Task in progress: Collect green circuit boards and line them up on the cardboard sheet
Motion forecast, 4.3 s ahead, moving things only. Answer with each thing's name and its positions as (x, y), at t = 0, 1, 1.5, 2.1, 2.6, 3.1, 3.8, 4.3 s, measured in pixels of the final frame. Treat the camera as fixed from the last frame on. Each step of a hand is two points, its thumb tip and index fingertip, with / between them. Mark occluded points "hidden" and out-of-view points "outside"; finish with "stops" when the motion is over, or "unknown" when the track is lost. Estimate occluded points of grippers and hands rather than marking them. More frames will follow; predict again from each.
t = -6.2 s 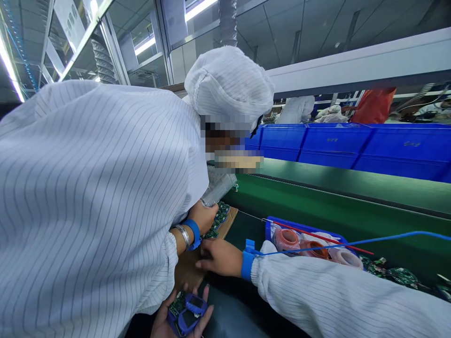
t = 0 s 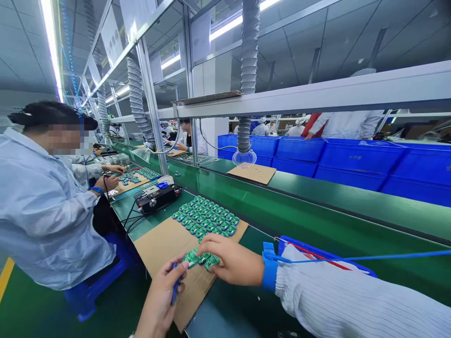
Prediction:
bunch of green circuit boards in blue casings: (175, 280) (178, 237) (179, 251) (175, 236) (182, 233) (185, 236) (190, 237) (190, 237)
left hand: (190, 259)/(187, 254) (183, 237)/(181, 234) (184, 251)/(183, 242) (182, 224)/(181, 228) (181, 237)/(183, 232) (181, 238)/(188, 232) (215, 261)/(211, 237) (235, 267)/(232, 242)
right hand: (215, 266)/(197, 259) (248, 276)/(240, 268) (258, 287)/(248, 278) (265, 293)/(256, 284) (271, 298)/(261, 289) (277, 303)/(265, 293) (304, 328)/(287, 315) outside/(293, 321)

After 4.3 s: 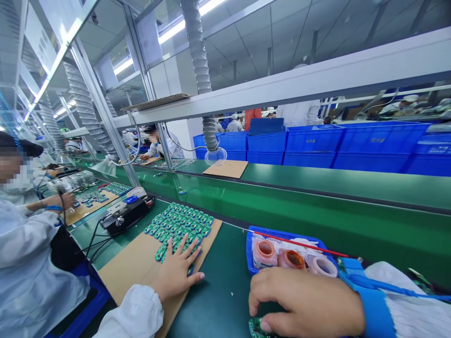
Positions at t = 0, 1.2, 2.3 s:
left hand: (207, 274)/(205, 247) (191, 268)/(185, 261) (172, 269)/(170, 249)
right hand: (267, 331)/(251, 319) (252, 320)/(239, 307) (195, 290)/(187, 262)

